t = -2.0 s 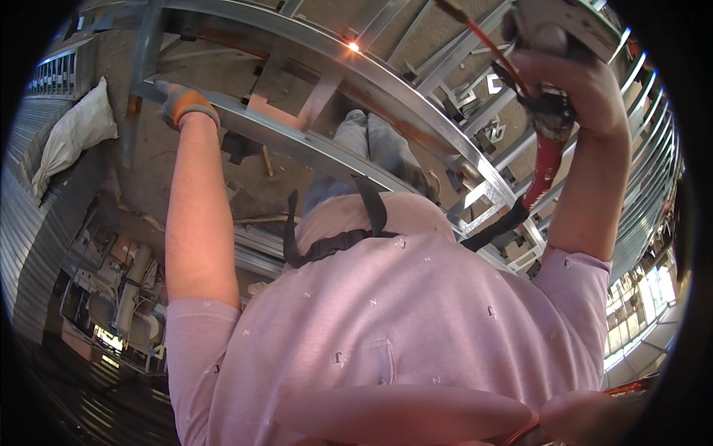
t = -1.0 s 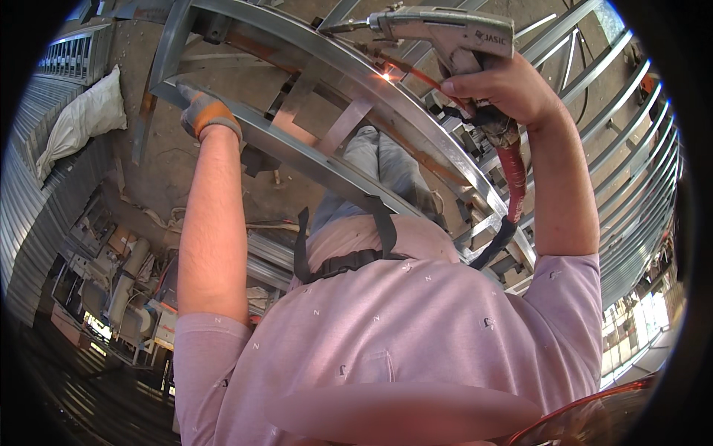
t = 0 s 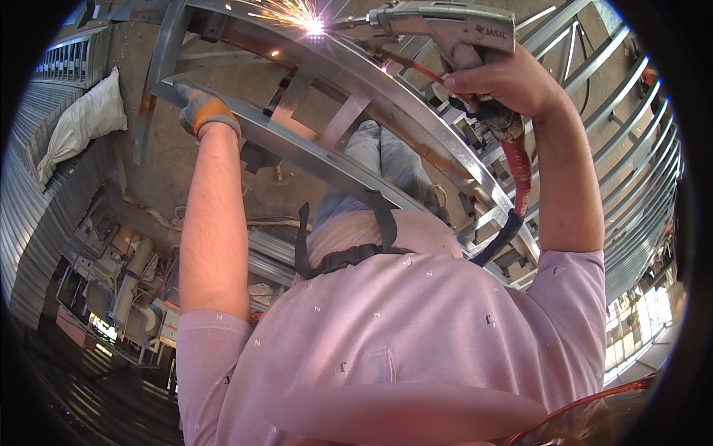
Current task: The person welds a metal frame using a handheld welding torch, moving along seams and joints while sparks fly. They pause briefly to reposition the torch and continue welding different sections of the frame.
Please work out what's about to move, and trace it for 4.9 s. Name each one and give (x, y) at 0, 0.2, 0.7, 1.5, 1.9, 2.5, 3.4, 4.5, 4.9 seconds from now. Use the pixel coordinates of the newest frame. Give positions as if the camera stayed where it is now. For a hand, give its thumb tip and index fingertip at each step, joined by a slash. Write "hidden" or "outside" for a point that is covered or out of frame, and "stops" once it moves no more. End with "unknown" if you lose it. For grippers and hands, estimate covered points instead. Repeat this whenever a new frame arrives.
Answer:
silver JASIC welding torch with red hose: (460, 31) (461, 32) (467, 36) outside outside outside outside stops
left hand: (185, 83)/(201, 97) (184, 83)/(201, 95) (184, 84)/(201, 96) (214, 92)/(210, 102) (236, 102)/(216, 102) (236, 106)/(209, 100) (211, 92)/(214, 101) (201, 88)/(213, 101) (201, 88)/(213, 101)
right hand: (450, 85)/(448, 67) (451, 86)/(451, 68) (459, 87)/(461, 75) (386, 24)/(388, 6) (374, 27)/(380, 16) (371, 31)/(371, 11) (378, 36)/(377, 12) stops

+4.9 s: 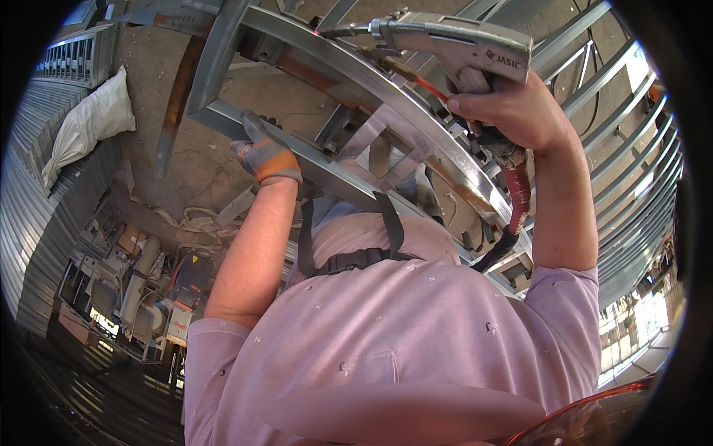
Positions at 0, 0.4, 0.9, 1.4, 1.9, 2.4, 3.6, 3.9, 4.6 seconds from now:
silver JASIC welding torch with red hose: (467, 47) (463, 51) (464, 57) (465, 60) (463, 60) (468, 62) (469, 68) (472, 71) (467, 73)
right hand: (456, 105)/(452, 78) (452, 108)/(449, 86) (452, 111)/(448, 87) (452, 113)/(449, 87) (451, 113)/(450, 89) (455, 117)/(454, 93) (456, 121)/(456, 95) (457, 122)/(456, 96) (454, 127)/(450, 97)

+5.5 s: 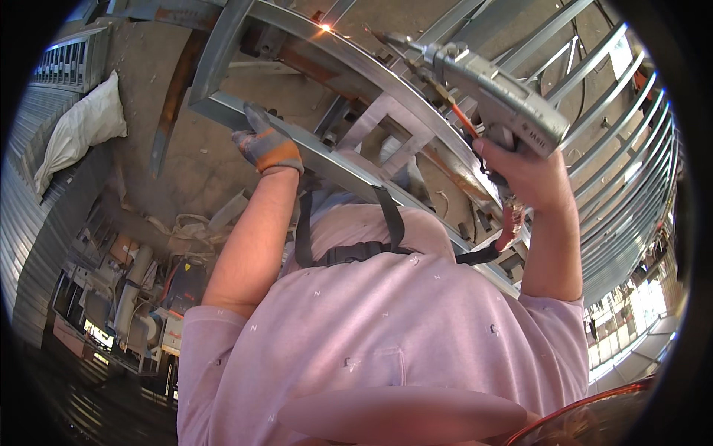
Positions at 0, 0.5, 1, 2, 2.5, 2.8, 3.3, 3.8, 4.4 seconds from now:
silver JASIC welding torch with red hose: (499, 97) (393, 173) (372, 212) (339, 193) (333, 191) (322, 192) (362, 196) (492, 288) (600, 232)
left hand: (248, 101)/(254, 114) (274, 142)/(258, 125) (349, 225)/(356, 209) (379, 242)/(391, 233) (365, 245)/(380, 236) (360, 247)/(375, 239) (378, 247)/(398, 246) (333, 222)/(344, 202) (288, 79)/(282, 66)
right hand: (480, 144)/(482, 111) (394, 207)/(393, 180) (378, 232)/(383, 218) (339, 233)/(350, 212) (327, 232)/(342, 222) (325, 231)/(334, 224) (348, 246)/(365, 219) (462, 284)/(473, 270) (571, 257)/(572, 241)

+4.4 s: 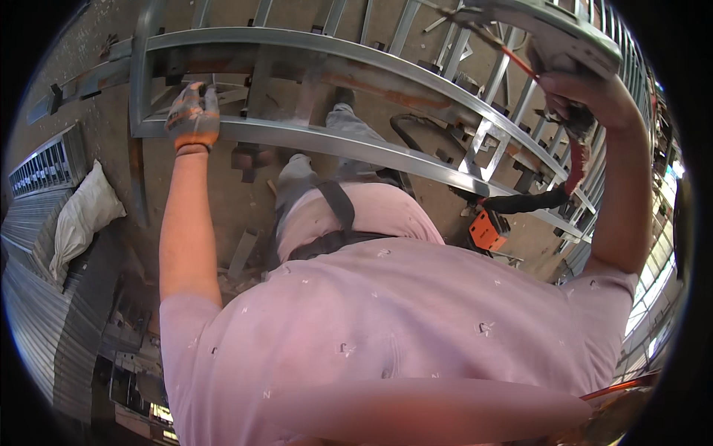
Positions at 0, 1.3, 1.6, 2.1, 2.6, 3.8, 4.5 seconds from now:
silver JASIC welding torch with red hose: (554, 36) (438, 20) stops
left hand: (207, 89)/(199, 82) (199, 106)/(198, 100) stops
right hand: (547, 82)/(539, 73) (453, 55)/(441, 52) (453, 55)/(441, 50) (454, 56)/(441, 50) stops

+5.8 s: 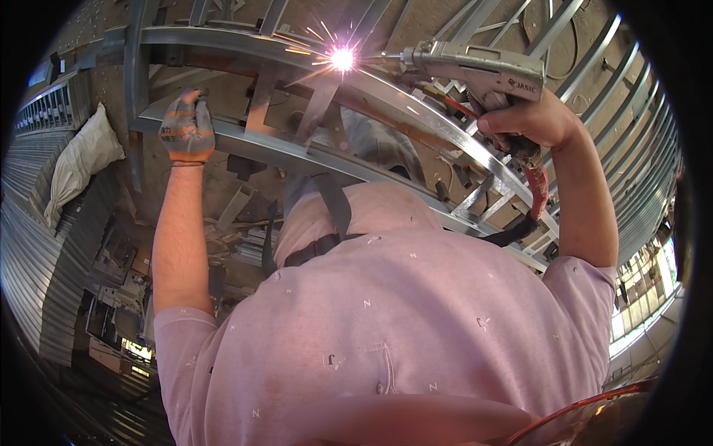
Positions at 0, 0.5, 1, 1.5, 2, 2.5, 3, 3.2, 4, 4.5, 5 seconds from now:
silver JASIC welding torch with red hose: (487, 72) (489, 73) (487, 74) (486, 73) (487, 74) (483, 73) (484, 74) (489, 74) (493, 77) (610, 28) outside
right hand: (482, 124)/(473, 103) (485, 126)/(472, 102) (482, 125)/(472, 103) (483, 126)/(470, 100) (483, 127)/(469, 98) (480, 129)/(470, 105) (481, 128)/(472, 106) (482, 130)/(470, 102) (488, 131)/(480, 108) (578, 67)/(545, 29) (370, 16)/(367, 7)

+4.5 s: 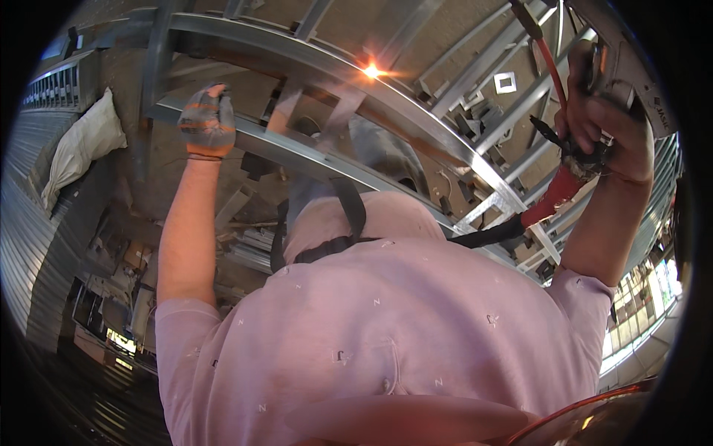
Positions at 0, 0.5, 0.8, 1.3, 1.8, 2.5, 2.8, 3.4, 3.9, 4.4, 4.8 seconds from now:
silver JASIC welding torch with red hose: (618, 72) outside outside outside outside outside outside outside outside stops
left hand: (224, 95)/(225, 85) (232, 99)/(231, 90) (236, 102)/(233, 93) stops
right hand: (586, 105)/(561, 69) (412, 39)/(406, 29) (365, 36)/(363, 32) (361, 45)/(360, 38) (359, 44)/(361, 43) (355, 45)/(360, 42) (355, 45)/(362, 44) (363, 47)/(366, 46) (371, 51)/(367, 46) stops

